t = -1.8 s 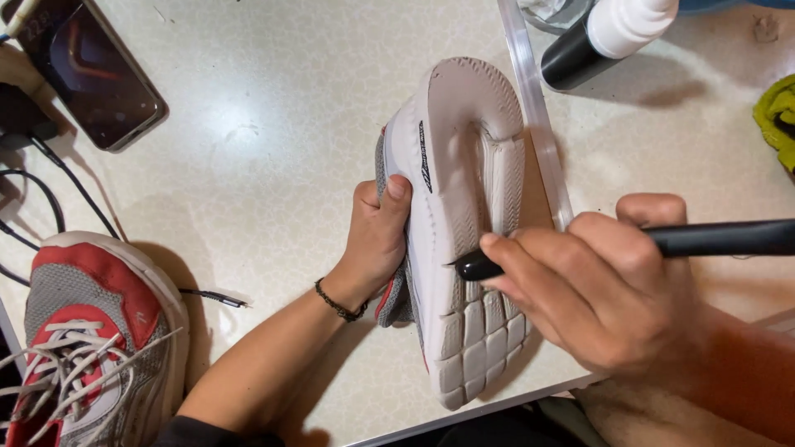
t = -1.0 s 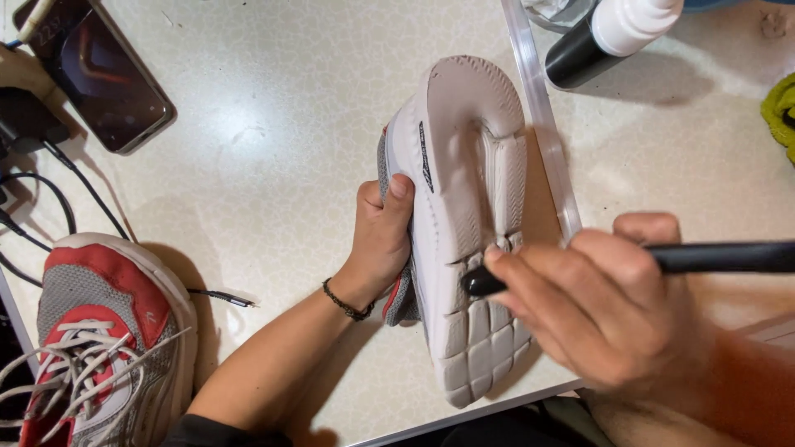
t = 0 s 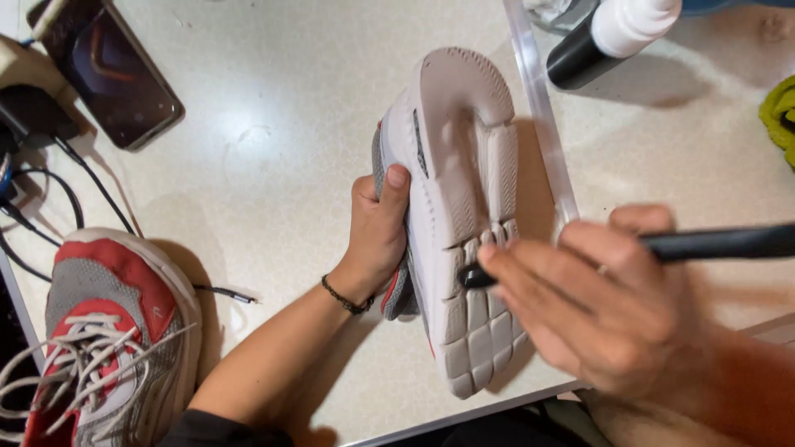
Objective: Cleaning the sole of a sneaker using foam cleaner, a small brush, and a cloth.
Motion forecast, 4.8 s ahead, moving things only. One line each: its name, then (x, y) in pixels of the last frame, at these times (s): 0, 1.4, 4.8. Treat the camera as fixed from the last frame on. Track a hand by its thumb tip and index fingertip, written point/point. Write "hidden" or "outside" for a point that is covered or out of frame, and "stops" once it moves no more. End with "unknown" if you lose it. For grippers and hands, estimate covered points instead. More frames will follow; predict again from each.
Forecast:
red and gray sneaker with white sole: (456, 221) (441, 235) (468, 246)
small black brush: (665, 247) (749, 221) (648, 157)
yellow and dark gray cloth: (779, 117) (779, 117) (631, 249)
left hand: (398, 169)/(386, 218) (369, 147)/(441, 138) (400, 157)/(457, 166)
right hand: (483, 273)/(482, 257) (560, 259)/(566, 220) (632, 267)/(628, 241)

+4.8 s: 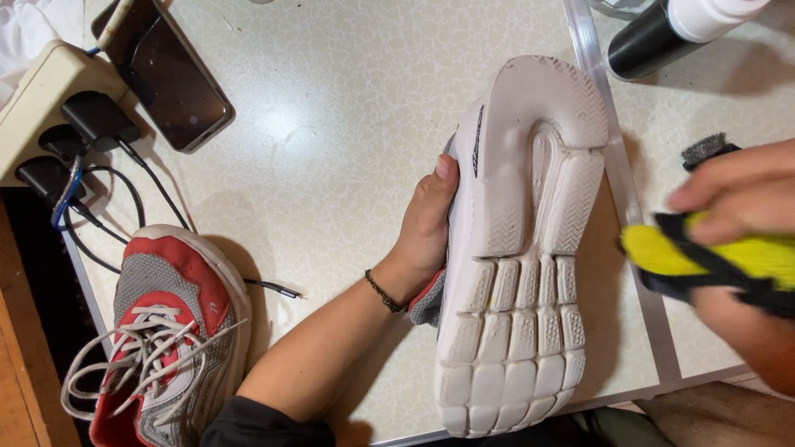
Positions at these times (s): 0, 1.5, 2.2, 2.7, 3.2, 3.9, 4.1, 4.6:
red and gray sneaker with white sole: (515, 248) (510, 236) (507, 232) stops
yellow and dark gray cloth: (708, 258) (625, 264) (602, 336) (587, 327) (588, 321) (598, 329) (608, 318) (597, 314)
left hand: (445, 157)/(503, 164) (465, 178)/(447, 224) (446, 177)/(426, 225) (453, 184)/(435, 228) (463, 184)/(443, 228) (462, 182)/(440, 226) (462, 184)/(440, 227) (467, 186)/(445, 229)
right hand: (706, 276)/(702, 248) (538, 336)/(536, 295) (558, 270)/(571, 266) (549, 285)/(567, 268) (529, 307)/(569, 267) (602, 274)/(558, 290) (553, 299)/(602, 298) (573, 279)/(601, 237)

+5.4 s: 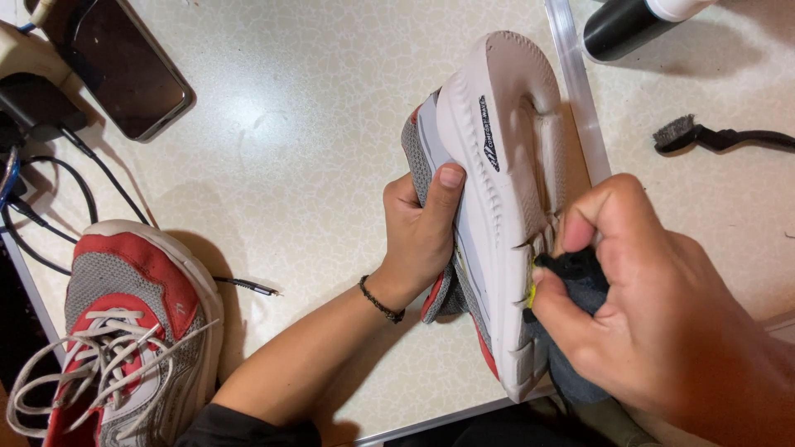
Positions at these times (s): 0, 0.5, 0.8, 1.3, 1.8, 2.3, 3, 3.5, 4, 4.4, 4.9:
red and gray sneaker with white sole: (493, 215) (489, 212) (486, 213) (480, 216) (484, 212) (478, 211) (486, 209) (486, 214) (486, 216) (480, 225) (476, 224)
yellow and dark gray cloth: (574, 304) (595, 292) (578, 291) (569, 305) (590, 288) (573, 304) (620, 176) (624, 197) (642, 194) (610, 204) (711, 132)
left hand: (453, 169)/(427, 216) (434, 172)/(411, 215) (438, 174)/(418, 219) (432, 174)/(412, 218) (409, 165)/(410, 212) (408, 168)/(412, 212) (425, 166)/(408, 213) (420, 172)/(439, 200) (413, 172)/(439, 193) (406, 173)/(455, 172) (406, 147)/(404, 187)
right hand: (545, 287)/(578, 246) (560, 252)/(583, 220) (550, 255)/(562, 244) (538, 292)/(546, 280) (559, 247)/(564, 243) (537, 290)/(546, 304) (560, 265)/(562, 254) (581, 238)/(609, 220) (588, 238)/(547, 243) (593, 207)/(577, 175) unknown

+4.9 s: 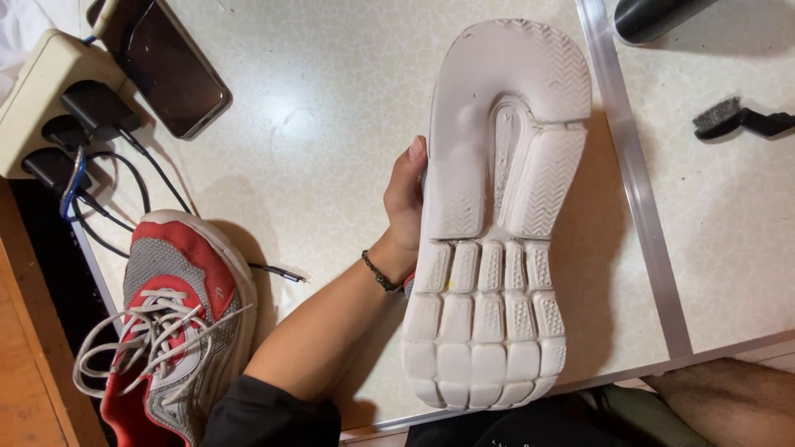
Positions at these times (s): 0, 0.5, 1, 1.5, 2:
red and gray sneaker with white sole: (494, 217) (489, 224) (488, 215) (476, 208) (471, 210)
small black brush: (773, 123) (773, 123) (771, 130) (790, 121) outside
yellow and dark gray cloth: (749, 118) outside stops
left hand: (424, 142)/(423, 181) (415, 146)/(437, 180) (411, 141)/(422, 180) (391, 131)/(431, 133) (391, 134)/(418, 147)

